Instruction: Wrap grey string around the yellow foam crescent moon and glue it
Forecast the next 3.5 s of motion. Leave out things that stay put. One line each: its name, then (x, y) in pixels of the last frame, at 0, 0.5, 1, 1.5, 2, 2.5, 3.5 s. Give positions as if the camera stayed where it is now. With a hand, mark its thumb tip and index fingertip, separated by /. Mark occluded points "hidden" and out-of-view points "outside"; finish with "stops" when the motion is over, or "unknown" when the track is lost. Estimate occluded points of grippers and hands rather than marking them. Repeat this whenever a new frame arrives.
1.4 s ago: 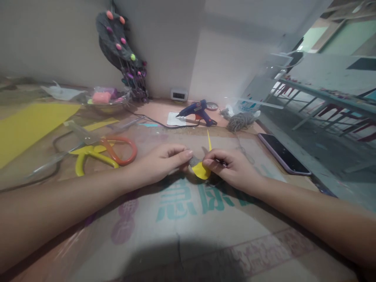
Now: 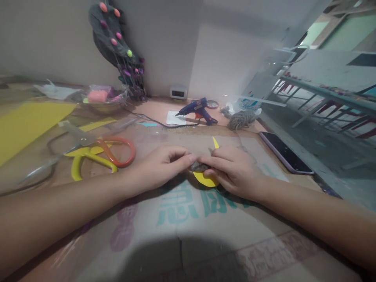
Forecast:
yellow foam crescent moon with grey piece: (207, 175) (207, 175) (208, 175) (207, 175) (207, 175) (207, 175) (205, 166)
small dark thread snips: (203, 167) (204, 166) (205, 166) (204, 167) (203, 168) (204, 167) (208, 173)
right hand: (205, 171)/(196, 161) (207, 170)/(198, 161) (207, 170)/(198, 161) (207, 168)/(199, 162) (207, 171)/(199, 162) (207, 170)/(200, 162) (202, 180)/(203, 163)

